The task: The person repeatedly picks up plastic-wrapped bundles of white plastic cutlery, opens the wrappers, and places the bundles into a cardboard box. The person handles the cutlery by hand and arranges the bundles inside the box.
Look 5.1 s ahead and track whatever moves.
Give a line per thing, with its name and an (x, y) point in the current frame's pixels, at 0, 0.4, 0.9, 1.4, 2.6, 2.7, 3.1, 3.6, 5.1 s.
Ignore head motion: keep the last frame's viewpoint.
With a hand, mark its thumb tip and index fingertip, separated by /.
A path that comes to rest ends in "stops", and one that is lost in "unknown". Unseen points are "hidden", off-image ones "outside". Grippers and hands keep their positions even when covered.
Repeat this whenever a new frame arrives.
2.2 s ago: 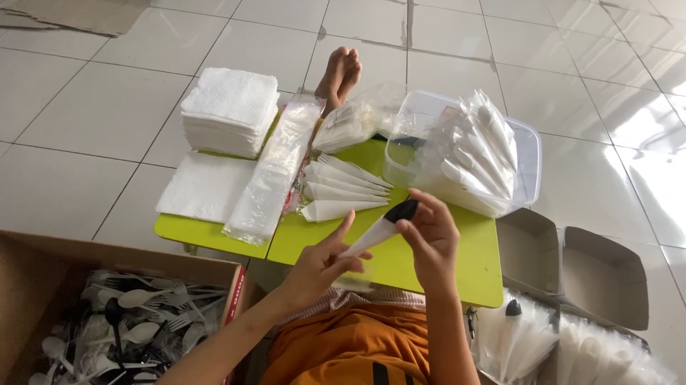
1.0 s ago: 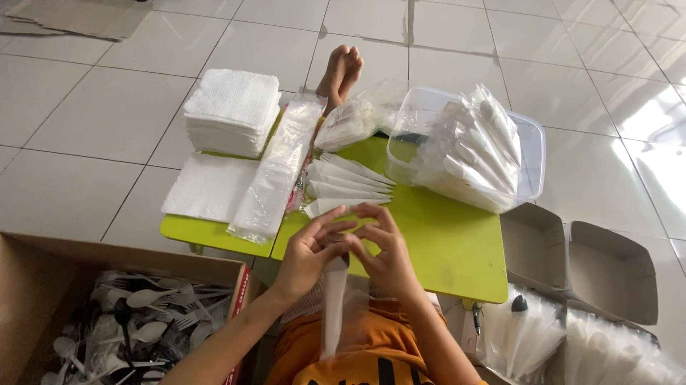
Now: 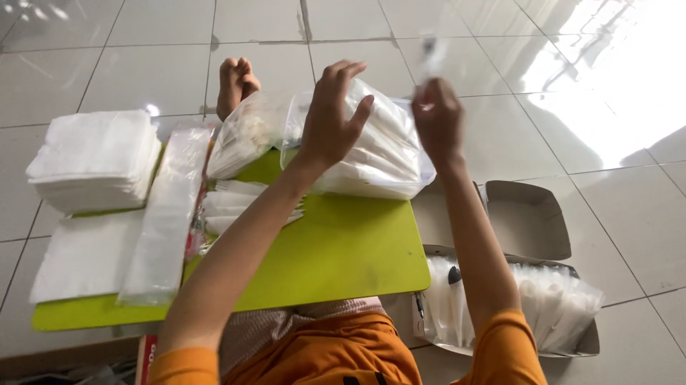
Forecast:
black cutlery wrapped in a white napkin: (430, 70) (382, 100) (378, 99) (368, 100) stops
clear plastic sleeve: (431, 66) (382, 100) (377, 97) (368, 98) stops
white cutlery wrapped in a white napkin: (229, 232) (229, 232) (229, 232) (229, 232) (246, 254) (242, 258) (231, 259) (219, 249) (248, 213)
left hand: (371, 95)/(365, 65) (356, 82)/(370, 73) (352, 91)/(358, 88) (252, 154)/(253, 137) (209, 268)/(217, 257) (207, 268)/(212, 256) (192, 264)/(194, 247) (137, 296)/(139, 241) (147, 316)/(147, 316)
right hand: (423, 89)/(425, 98) (382, 107)/(391, 108) (395, 115)/(402, 112) (385, 98)/(387, 84) (289, 244)/(293, 234) (288, 247)/(291, 239) (290, 261)/(279, 252) (269, 264)/(262, 258) (247, 262)/(249, 249)

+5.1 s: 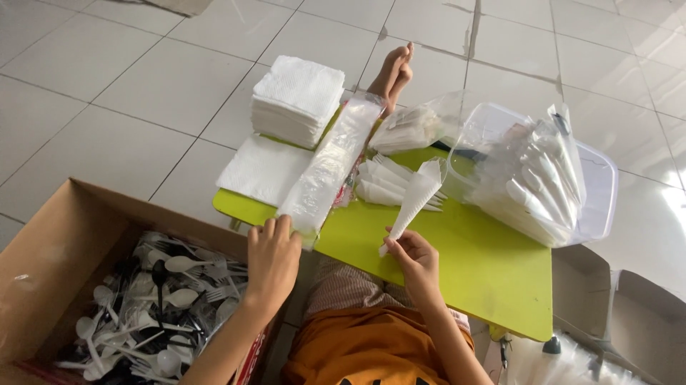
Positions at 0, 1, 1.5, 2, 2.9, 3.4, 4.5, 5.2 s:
white cutlery wrapped in a white napkin: (416, 199) (578, 222) (507, 221) (483, 218) (474, 211) (454, 227) (391, 267) (481, 231)
clear plastic sleeve: (327, 176) (386, 277) (391, 268) (381, 283) (391, 263) (397, 268) (385, 277) (478, 233)
left hand: (291, 245)/(292, 244) (424, 240)/(417, 219) (415, 242)/(425, 232) (418, 247)/(421, 242) (412, 236)/(411, 232) (424, 252)/(418, 238) (410, 235)/(411, 214) (513, 197)/(513, 177)
right hand: (388, 240)/(390, 229) (486, 244)/(493, 226) (440, 240)/(449, 226) (419, 239)/(431, 228) (416, 236)/(423, 219) (473, 226)/(486, 218) (416, 233)/(407, 230) (464, 282)/(478, 295)

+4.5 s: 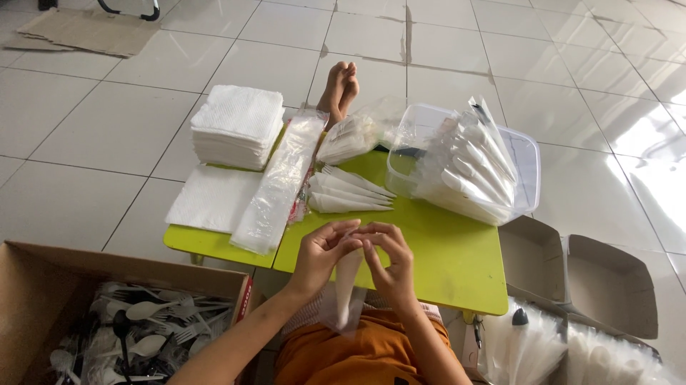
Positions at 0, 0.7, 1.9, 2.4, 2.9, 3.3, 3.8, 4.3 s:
white cutlery wrapped in a white napkin: (347, 276) (426, 226) (507, 129) (498, 127) (484, 129) (488, 130) (495, 133) (495, 133)
clear plastic sleeve: (345, 287) (427, 228) (506, 130) (498, 127) (484, 127) (488, 128) (494, 131) (494, 131)
left hand: (360, 241)/(358, 221) (435, 190)/(436, 172) (492, 116)/(485, 95) (494, 108)/(485, 97) (481, 97)/(471, 79) (288, 176)/(281, 165) (257, 258)/(258, 235) (249, 244)/(243, 240)
right hand: (363, 239)/(355, 237) (418, 277)/(432, 286) (551, 153)/(546, 143) (516, 149)/(519, 134) (494, 167)/(498, 163) (492, 142)/(515, 80) (298, 232)/(290, 214) (258, 236)/(261, 235)

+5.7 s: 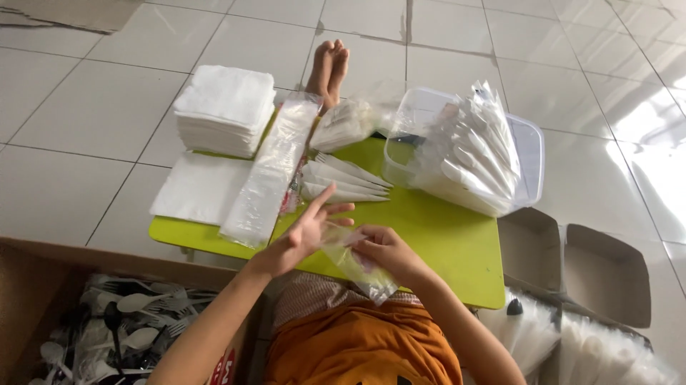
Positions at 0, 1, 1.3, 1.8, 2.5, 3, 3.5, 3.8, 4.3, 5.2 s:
white cutlery wrapped in a white napkin: (345, 195) (349, 216) (361, 234) (368, 241) (426, 194) (428, 185) (436, 167) (422, 161) (420, 169) (401, 180)
clear plastic sleeve: (359, 265) (314, 232) (321, 235) (328, 242) (348, 258) (362, 256) (340, 258) (339, 260) (337, 261) (343, 259)
left hand: (286, 248)/(335, 186) (330, 245)/(323, 215) (325, 241)/(329, 217) (335, 246)/(342, 241) (354, 225)/(360, 211) (362, 242)/(365, 224) (348, 236)/(339, 220) (348, 238)/(340, 221) (349, 238)/(351, 222) (348, 245)/(341, 235)
right hand: (354, 245)/(348, 245) (385, 225)/(381, 219) (407, 243)/(398, 238) (413, 238)/(407, 234) (422, 232)/(425, 230) (393, 221)/(395, 212) (377, 216)/(386, 208) (369, 219)/(377, 211) (362, 224)/(370, 213) (355, 230)/(363, 218)

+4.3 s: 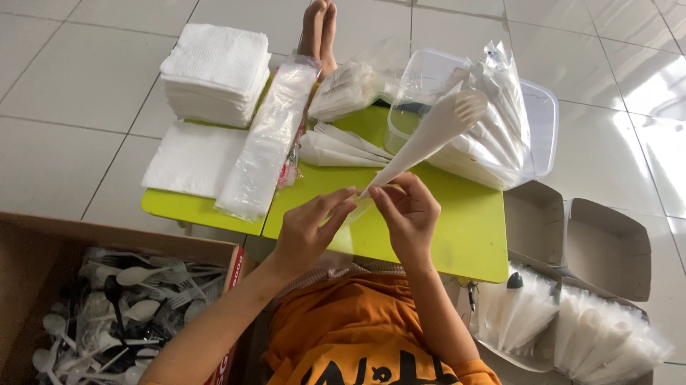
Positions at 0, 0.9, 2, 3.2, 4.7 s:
white cutlery wrapped in a white napkin: (431, 134) (409, 146) (397, 150) (383, 185) (355, 254)
clear plastic sleeve: (343, 230) (348, 226) (351, 231) (347, 247) (355, 262)
left hand: (355, 207)/(357, 190) (354, 214)/(347, 204) (359, 212)/(356, 204) (361, 220)/(356, 210) (368, 226)/(368, 212)
right hand: (369, 192)/(377, 180) (361, 198)/(369, 186) (347, 200)/(353, 195) (410, 177)/(424, 159) (379, 226)/(390, 224)

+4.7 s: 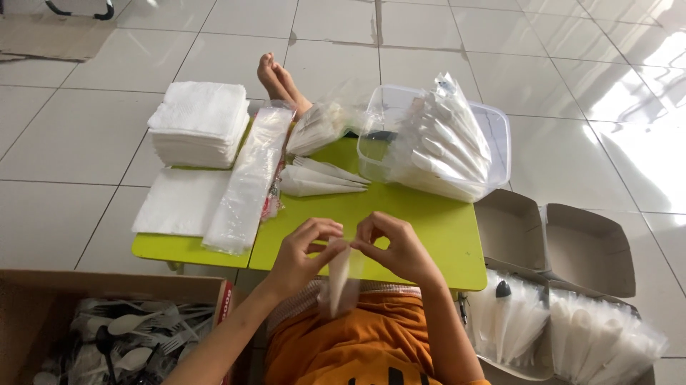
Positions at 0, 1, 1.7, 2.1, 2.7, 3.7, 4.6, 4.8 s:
white cutlery wrapped in a white napkin: (339, 276) (438, 182) (453, 109) (460, 116) stops
clear plastic sleeve: (339, 283) (436, 181) (452, 106) (459, 114) stops
empty gray cardboard tray: (509, 231) (509, 231) (509, 231) (509, 231) (509, 231) (521, 216) (451, 275) (417, 251)
left hand: (345, 246)/(344, 233) (455, 149)/(463, 139) (469, 82)/(453, 48) (469, 95)/(474, 66) (462, 97)/(470, 88) (486, 250)/(500, 227) (432, 363)/(458, 346) (370, 316)/(392, 309)
right hand: (355, 245)/(365, 243) (461, 223)/(475, 227) (496, 135)/(496, 136) (493, 145)/(503, 147) (523, 156)/(531, 151) (524, 251)/(517, 253) (523, 369)/(518, 364) (456, 323)/(472, 332)

